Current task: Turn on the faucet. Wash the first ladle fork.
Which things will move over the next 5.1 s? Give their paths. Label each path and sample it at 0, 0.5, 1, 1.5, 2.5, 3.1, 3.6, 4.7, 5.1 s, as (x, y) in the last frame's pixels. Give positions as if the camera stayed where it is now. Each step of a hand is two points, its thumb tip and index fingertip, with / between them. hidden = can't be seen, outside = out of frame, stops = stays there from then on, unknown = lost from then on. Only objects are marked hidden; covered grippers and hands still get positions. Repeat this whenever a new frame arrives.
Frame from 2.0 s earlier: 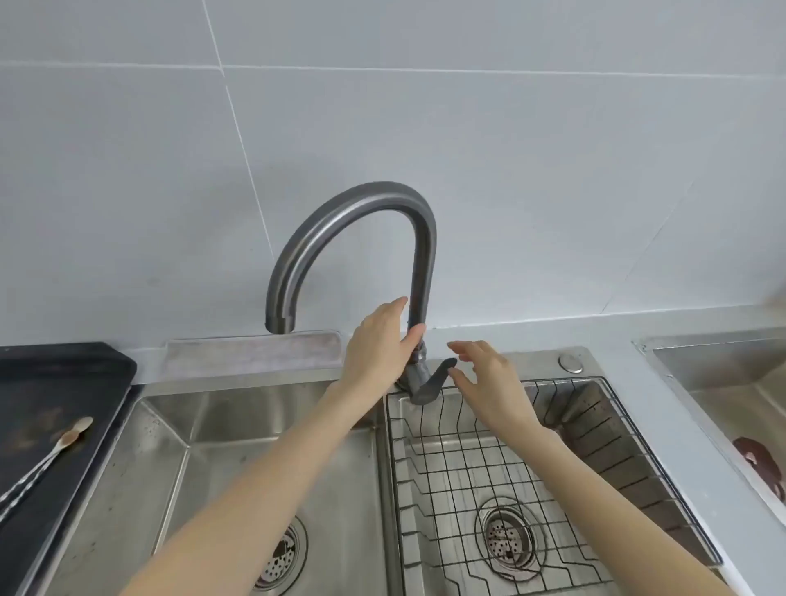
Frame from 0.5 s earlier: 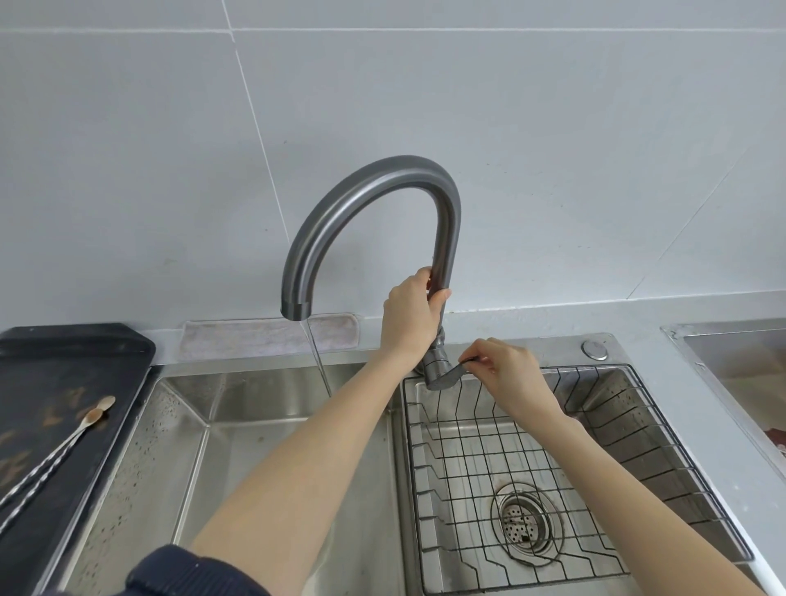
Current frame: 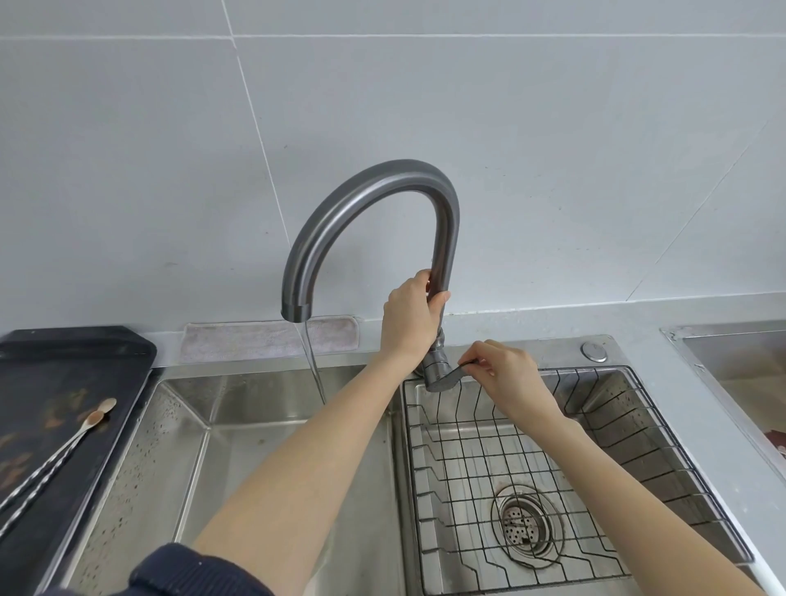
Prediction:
long twisted metal ladle fork: (41, 468) (41, 468) (41, 468) (41, 468) (41, 468) (138, 483) (139, 491) (214, 435) (286, 434)
left hand: (446, 289)/(434, 280) (430, 325)/(415, 286) (391, 432)/(376, 370) (277, 500)/(266, 423) (7, 485)/(20, 434) outside outside (54, 475)/(69, 474) (175, 478)/(182, 474)
right hand: (466, 364)/(463, 365) (459, 361)/(452, 339) (426, 410)/(423, 369) (305, 486)/(327, 417) (40, 501)/(81, 448) outside/(21, 469) (5, 491)/(15, 476) (59, 450)/(70, 435) (172, 456)/(167, 444)

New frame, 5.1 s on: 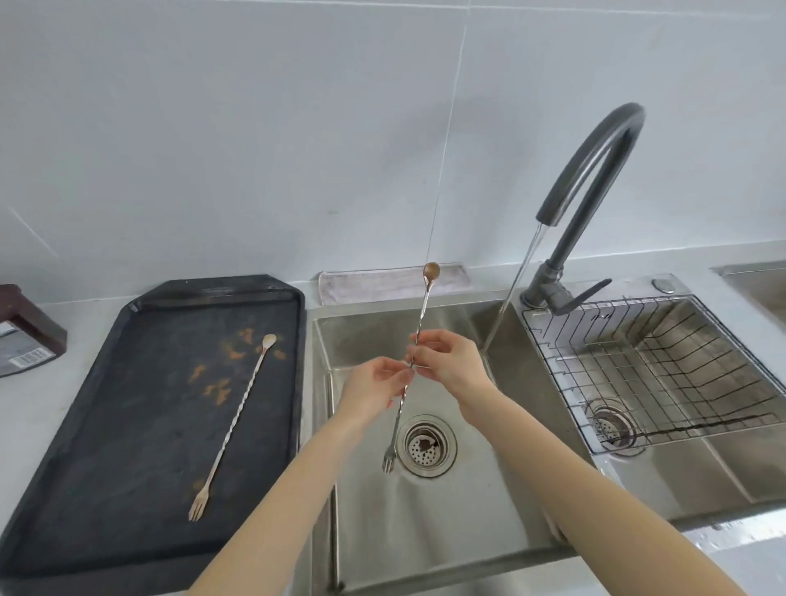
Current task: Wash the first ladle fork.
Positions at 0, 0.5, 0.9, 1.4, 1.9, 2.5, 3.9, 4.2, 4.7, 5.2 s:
long twisted metal ladle fork: (410, 366) (517, 362) (534, 349) (539, 341) (541, 347) (532, 328) (507, 288) (501, 302) (504, 306) (541, 279)
left hand: (416, 367)/(415, 366) (500, 371)/(501, 370) (511, 359)/(514, 361) (506, 355)/(512, 358) (508, 367)/(516, 369) (499, 335)/(509, 346) (471, 276)/(478, 276) (435, 301)/(441, 295) (466, 319)/(464, 314) (519, 276)/(509, 281)
right hand: (414, 350)/(412, 340) (493, 355)/(494, 344) (503, 331)/(505, 326) (511, 267)/(503, 271) (520, 267)/(507, 277) (512, 269)/(502, 258) (527, 308)/(505, 313) (534, 304)/(524, 301) (508, 283)/(489, 283) (511, 267)/(503, 266)

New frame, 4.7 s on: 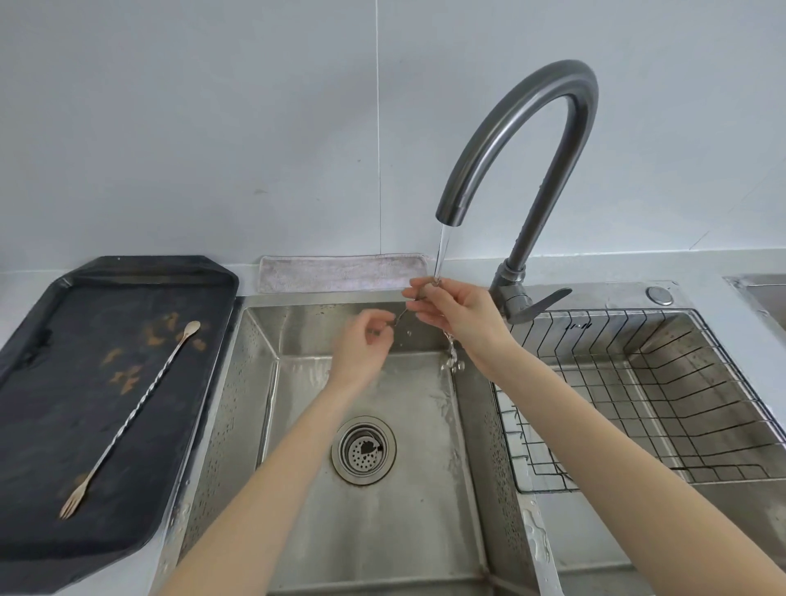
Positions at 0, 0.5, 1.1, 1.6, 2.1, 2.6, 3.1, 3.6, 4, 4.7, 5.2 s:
long twisted metal ladle fork: (395, 321) (428, 293) (432, 328) (440, 325) (415, 351) (398, 397) (388, 428) (383, 444) (381, 444) (375, 452) (375, 452)
left hand: (386, 325)/(389, 318) (442, 280)/(437, 285) (442, 308)/(446, 317) (445, 311)/(452, 313) (421, 348)/(429, 345) (403, 396)/(398, 394) (386, 426)/(390, 422) (375, 440)/(382, 435) (367, 432)/(378, 425) (291, 390)/(299, 368) (141, 404)/(155, 376)
right hand: (428, 288)/(410, 286) (427, 270)/(421, 267) (431, 254)/(423, 253) (432, 241)/(423, 243) (406, 320)/(399, 306) (399, 372)/(392, 360) (391, 411)/(389, 407) (390, 427)/(386, 424) (390, 431)/(383, 422) (330, 397)/(337, 379) (201, 394)/(216, 393)

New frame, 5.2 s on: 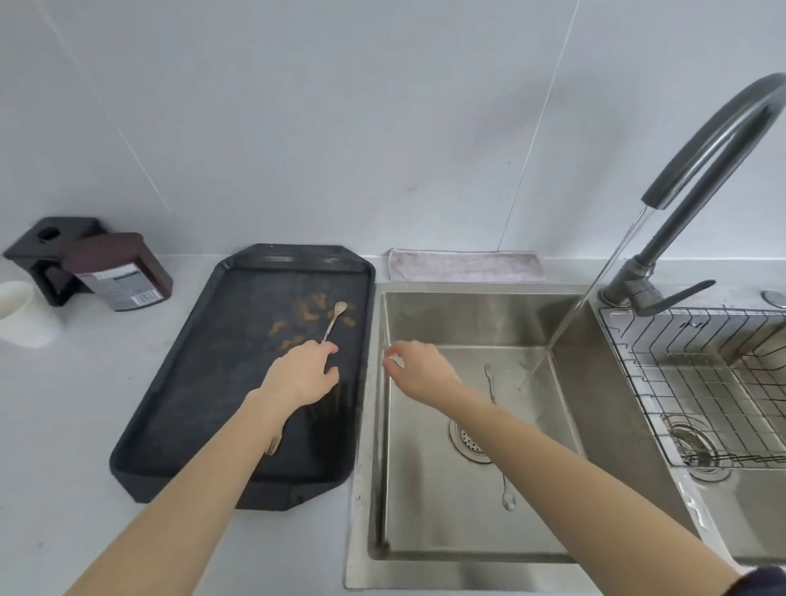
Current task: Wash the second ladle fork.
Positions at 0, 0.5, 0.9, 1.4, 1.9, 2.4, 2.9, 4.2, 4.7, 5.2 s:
long twisted metal ladle fork: (323, 342) (323, 342) (310, 379) (318, 363) (407, 353) (530, 368) (573, 357) (583, 324) (585, 311) (594, 310)
left hand: (336, 361)/(335, 341) (302, 378)/(295, 371) (306, 381)/(299, 380) (309, 365)/(309, 365) (402, 372)/(404, 369) (514, 393)/(524, 385) (558, 386)/(566, 382) (576, 345)/(583, 355) (579, 325)/(582, 335) (589, 329)/(596, 337)
right hand: (390, 355)/(390, 358) (332, 360)/(337, 361) (314, 368)/(323, 373) (326, 343)/(332, 338) (425, 306)/(418, 297) (555, 305)/(558, 293) (601, 268)/(593, 267) (595, 264)/(580, 259) (604, 259)/(594, 248) (624, 232)/(589, 242)

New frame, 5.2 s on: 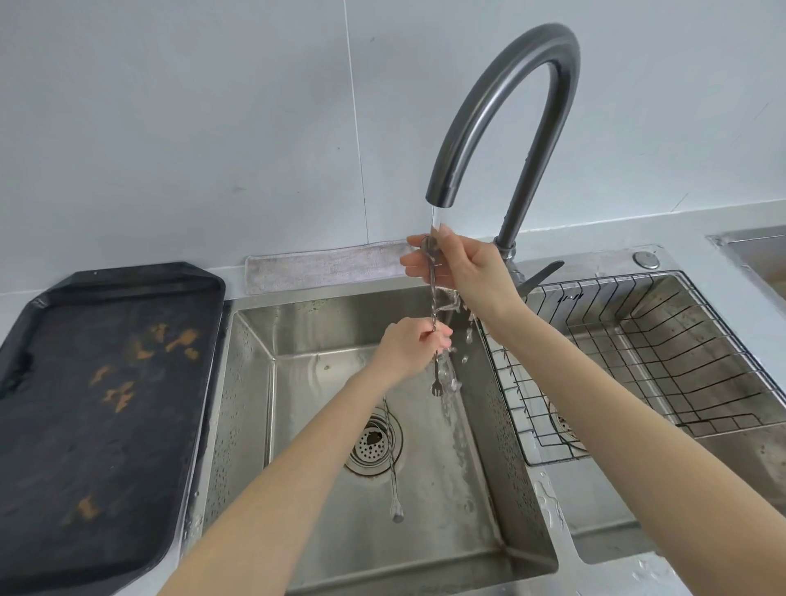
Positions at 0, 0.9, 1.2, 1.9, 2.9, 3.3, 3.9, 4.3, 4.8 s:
long twisted metal ladle fork: (435, 313) (409, 312) (401, 326) (442, 309) (435, 299) (426, 300) (425, 307) (387, 368) (362, 422)
left hand: (436, 333)/(449, 338) (394, 310)/(406, 328) (397, 314)/(398, 305) (452, 282)/(459, 290) (432, 286)/(444, 295) (427, 322)/(436, 323) (429, 322)/(441, 326) (393, 377)/(395, 377) (362, 428)/(362, 427)
right hand: (436, 229)/(408, 241) (443, 291)/(442, 296) (415, 269)/(409, 290) (429, 254)/(417, 234) (426, 261)/(415, 242) (429, 236)/(412, 234) (418, 299)/(409, 289) (387, 362)/(381, 350) (359, 412)/(360, 404)

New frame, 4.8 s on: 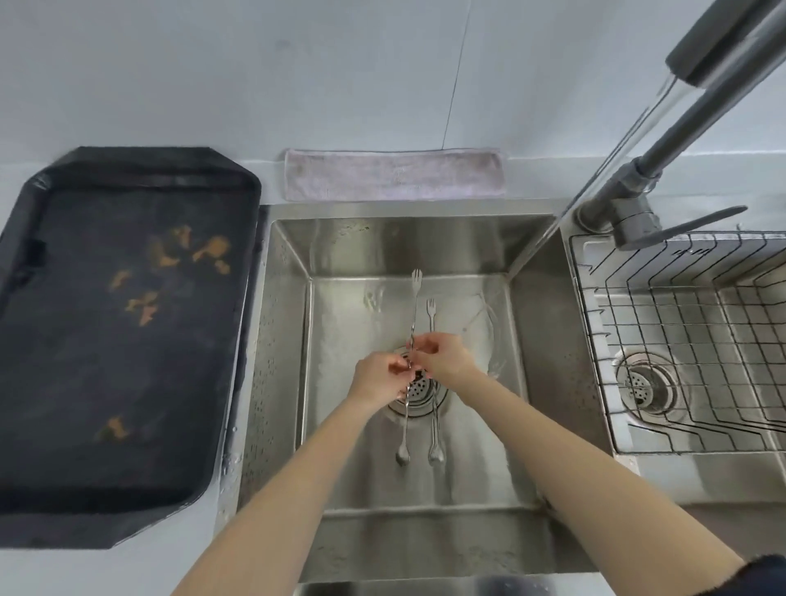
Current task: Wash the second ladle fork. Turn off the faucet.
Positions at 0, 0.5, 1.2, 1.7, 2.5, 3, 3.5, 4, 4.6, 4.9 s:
gray faucet lever handle: (684, 227) (684, 227) (684, 227) (684, 227) (684, 227) (684, 227) (680, 231) (689, 221) (704, 222) (702, 234)
long twisted metal ladle fork: (410, 365) (402, 380) (406, 398) stops
left hand: (411, 373)/(409, 370) (397, 378)/(404, 376) (390, 373)/(393, 368) (400, 352)/(398, 337) (633, 298)/(608, 265) (757, 136)/(696, 94) (766, 81)/(726, 71) (763, 80)/(720, 68) (757, 101)/(725, 69) (654, 171)/(635, 147)
right hand: (410, 355)/(409, 345) (415, 371)/(407, 367) (425, 367)/(418, 358) (474, 357)/(475, 333) (718, 324)/(717, 270) (761, 212)/(755, 170) (742, 202)/(725, 198) (740, 184)/(726, 182) (751, 183)/(728, 172) (704, 205)/(686, 190)

